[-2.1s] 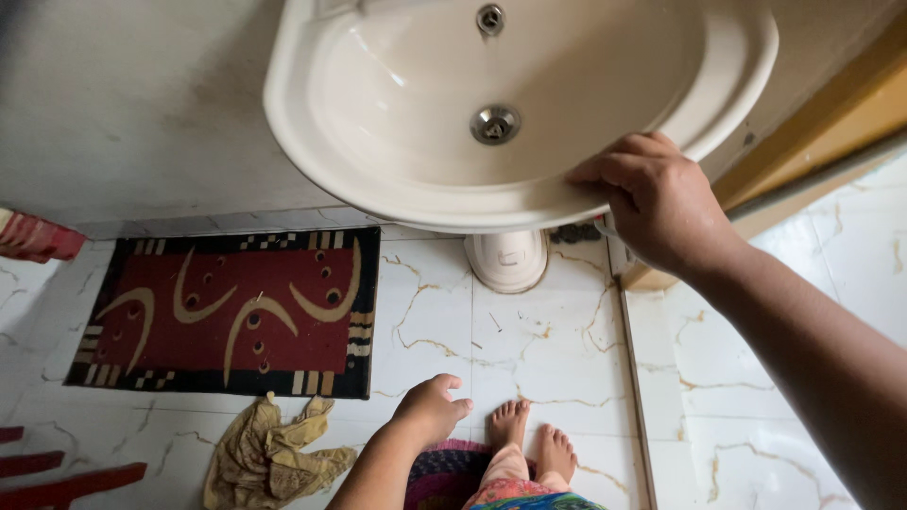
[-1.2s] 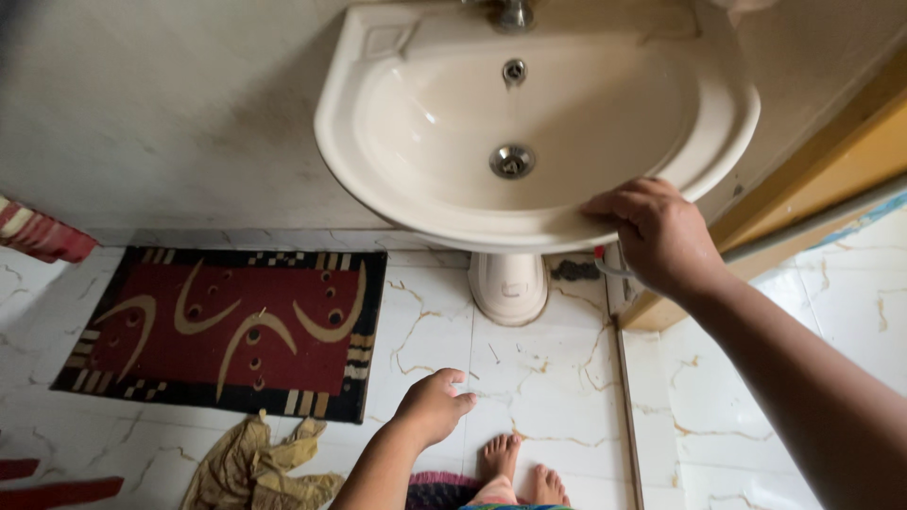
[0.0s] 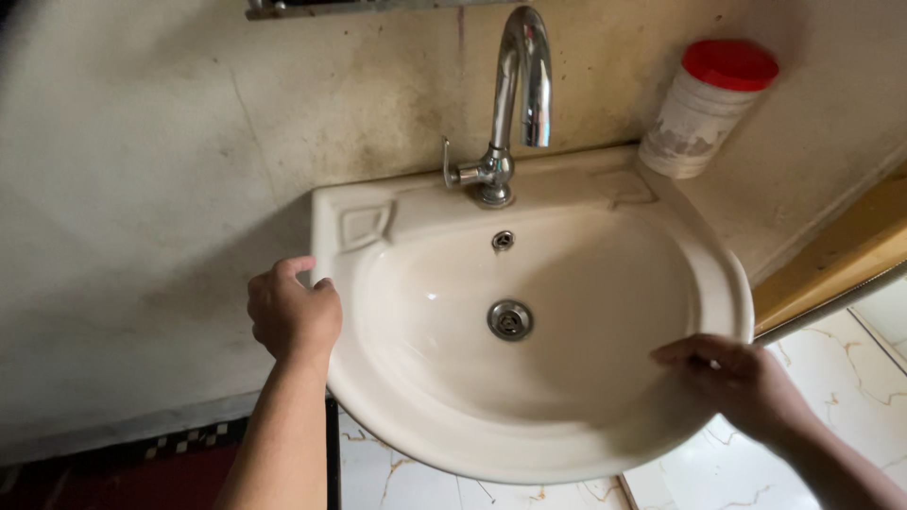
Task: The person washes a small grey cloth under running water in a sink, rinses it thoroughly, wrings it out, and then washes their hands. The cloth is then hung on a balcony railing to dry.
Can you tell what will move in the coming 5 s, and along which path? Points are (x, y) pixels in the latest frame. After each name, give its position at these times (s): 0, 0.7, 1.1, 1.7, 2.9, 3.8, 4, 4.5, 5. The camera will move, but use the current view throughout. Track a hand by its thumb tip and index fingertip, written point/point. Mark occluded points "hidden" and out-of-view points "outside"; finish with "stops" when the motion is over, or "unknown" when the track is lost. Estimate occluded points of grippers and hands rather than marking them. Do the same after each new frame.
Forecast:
left hand: (325, 287)/(307, 270) (333, 263)/(322, 248) (333, 266)/(327, 250) (339, 267)/(329, 250) (515, 225)/(512, 224) (497, 271)/(491, 264) (475, 266)/(469, 255) (449, 251)/(446, 239) (452, 261)/(451, 251)
right hand: (683, 361)/(665, 350) (670, 293)/(659, 290) (692, 293)/(691, 286) (520, 288)/(534, 270) (508, 215)/(493, 215) (515, 213)/(494, 209) (518, 240)/(500, 235) (539, 274)/(526, 287) (506, 214)/(499, 207)

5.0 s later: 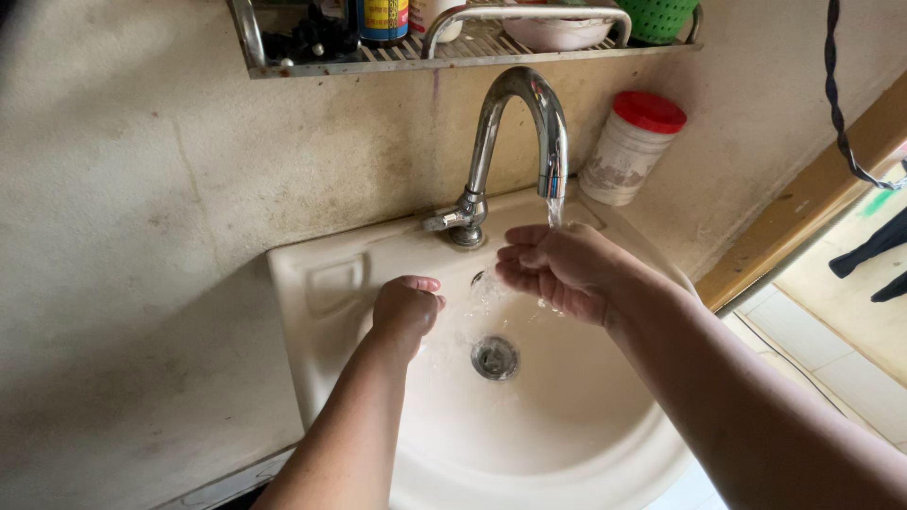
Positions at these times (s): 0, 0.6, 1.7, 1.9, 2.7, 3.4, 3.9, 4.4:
left hand: (445, 302)/(441, 292) (480, 294)/(488, 316) (524, 352)/(521, 326) (551, 398)/(552, 370) (498, 385)/(500, 381) (436, 218)/(448, 227) (462, 246)/(466, 255) (490, 343)/(503, 330)
right hand: (520, 253)/(503, 246) (519, 277)/(502, 279) (527, 312)/(505, 313) (505, 335)/(486, 335) (511, 353)/(498, 354) (553, 348)/(526, 333) (559, 327)/(551, 325) (579, 339)/(571, 333)

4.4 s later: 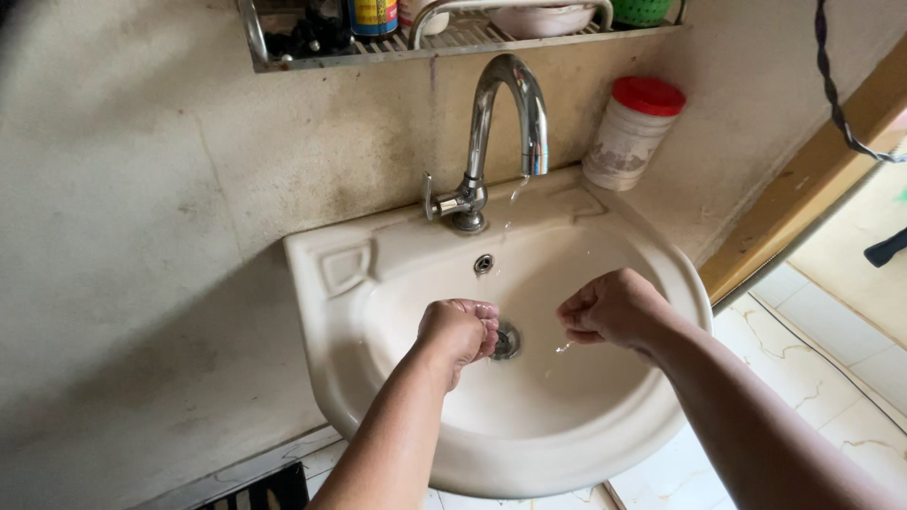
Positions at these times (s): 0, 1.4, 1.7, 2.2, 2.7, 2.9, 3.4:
left hand: (484, 323)/(496, 311) (547, 447)/(531, 404) stops
right hand: (568, 317)/(562, 312) (585, 407)/(575, 370) stops

